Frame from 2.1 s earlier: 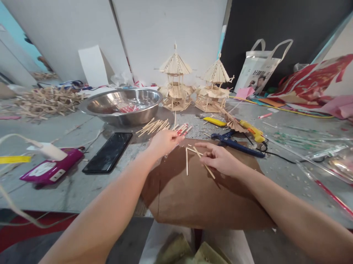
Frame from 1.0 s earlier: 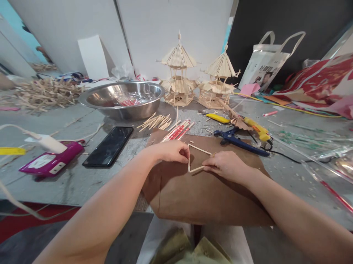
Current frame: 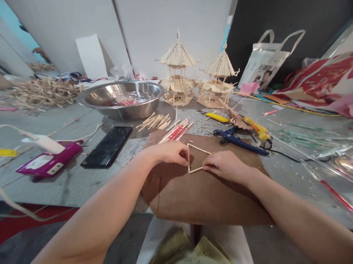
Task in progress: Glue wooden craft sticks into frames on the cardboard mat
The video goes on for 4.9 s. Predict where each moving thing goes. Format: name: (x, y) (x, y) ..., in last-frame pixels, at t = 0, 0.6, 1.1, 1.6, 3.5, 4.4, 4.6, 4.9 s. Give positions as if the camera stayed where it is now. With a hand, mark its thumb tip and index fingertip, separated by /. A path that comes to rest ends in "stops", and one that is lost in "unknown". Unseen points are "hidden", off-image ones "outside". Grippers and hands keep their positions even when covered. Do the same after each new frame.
yellow hot glue gun: (258, 129) (258, 129) (258, 129) (258, 129) (275, 111) (243, 130) (239, 137) (237, 138)
short wooden stick: (200, 169) (200, 168) (209, 164) (207, 160) stops
left hand: (188, 166)/(186, 163) (191, 165)/(186, 161) (211, 169)/(200, 164) (208, 163)/(200, 164) (206, 165)/(198, 161) (209, 166)/(198, 163) (206, 164)/(198, 163) (206, 162)/(198, 163)
right hand: (204, 167)/(204, 169) (207, 163)/(205, 163) (223, 144)/(222, 147) (219, 155)/(220, 155) (266, 118)/(270, 119) (245, 136)/(243, 141) (239, 143)/(243, 149) (236, 145)/(243, 151)

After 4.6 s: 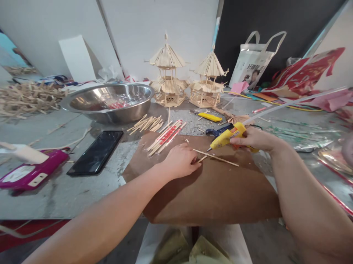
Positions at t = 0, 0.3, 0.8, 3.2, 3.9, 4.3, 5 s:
yellow hot glue gun: (229, 136) (227, 137) (226, 137) (241, 129) (250, 125) (253, 128) (253, 128)
right hand: (229, 142)/(234, 147) (227, 144)/(234, 150) (225, 143)/(234, 149) (239, 125)/(237, 130) (248, 127)/(252, 130) (214, 154)/(213, 152) (213, 157)/(209, 158)

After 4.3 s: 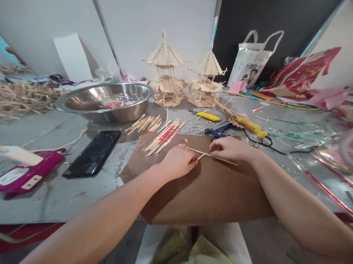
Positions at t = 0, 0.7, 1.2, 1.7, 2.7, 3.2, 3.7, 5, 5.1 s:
left hand: (197, 162)/(191, 164) (197, 163)/(191, 164) (198, 163)/(192, 164) (198, 163)/(192, 165) (172, 165)/(184, 165) (174, 165)/(183, 167) (196, 166)/(188, 165) stops
right hand: (213, 154)/(211, 152) (212, 156)/(208, 158) stops

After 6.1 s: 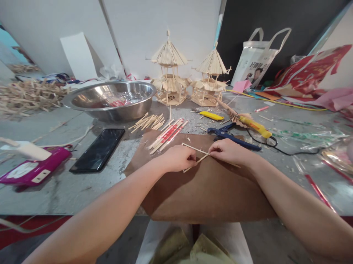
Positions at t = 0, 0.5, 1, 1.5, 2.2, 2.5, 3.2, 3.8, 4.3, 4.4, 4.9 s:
left hand: (196, 164)/(193, 164) (196, 164)/(193, 164) (196, 164)/(193, 164) (194, 164)/(192, 165) (176, 144)/(181, 144) (177, 144)/(182, 145) (177, 144)/(181, 144) (178, 144)/(182, 144) (179, 144)/(183, 142) (180, 145)/(183, 141) (201, 162)/(192, 162)

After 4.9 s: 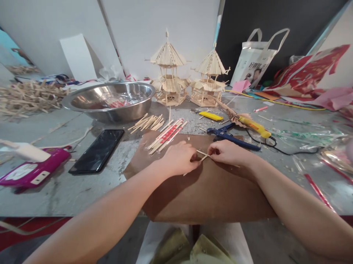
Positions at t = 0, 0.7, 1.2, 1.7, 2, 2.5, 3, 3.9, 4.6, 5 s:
left hand: (200, 163)/(192, 162) (196, 161)/(192, 164) (194, 160)/(192, 162) (194, 159)/(191, 161) (194, 158)/(191, 160) (194, 158)/(191, 160) (194, 158)/(190, 159) (194, 158)/(191, 160) (195, 157)/(191, 159) (186, 150)/(187, 151)

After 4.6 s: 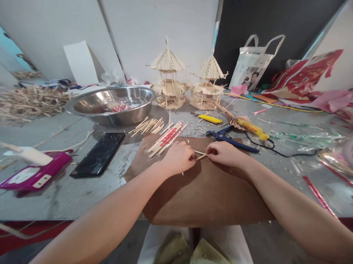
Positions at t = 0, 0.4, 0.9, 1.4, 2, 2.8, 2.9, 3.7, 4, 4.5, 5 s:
yellow hot glue gun: (254, 129) (254, 129) (254, 129) (254, 129) (254, 129) (253, 125) (254, 125) (245, 121) (247, 117) (205, 153) (205, 155)
short wooden stick: (196, 160) (192, 162) (191, 164) (189, 168) stops
left hand: (195, 160)/(191, 162) (186, 152)/(187, 154) (178, 158)/(183, 161) (181, 161)/(181, 162) (186, 162)/(183, 163) (185, 161)/(183, 162) (185, 161)/(184, 162) (187, 167)/(183, 164) (185, 164)/(184, 164) (181, 162)/(183, 161) (181, 162)/(183, 161)
right hand: (210, 156)/(207, 157) (210, 156)/(207, 157) (204, 156)/(199, 155) (195, 165)/(193, 166) (201, 156)/(200, 155) (252, 128)/(255, 131) (251, 128)/(254, 131) (244, 126)/(244, 125) (238, 125)/(239, 124) (210, 163)/(205, 160) (213, 164)/(207, 160)

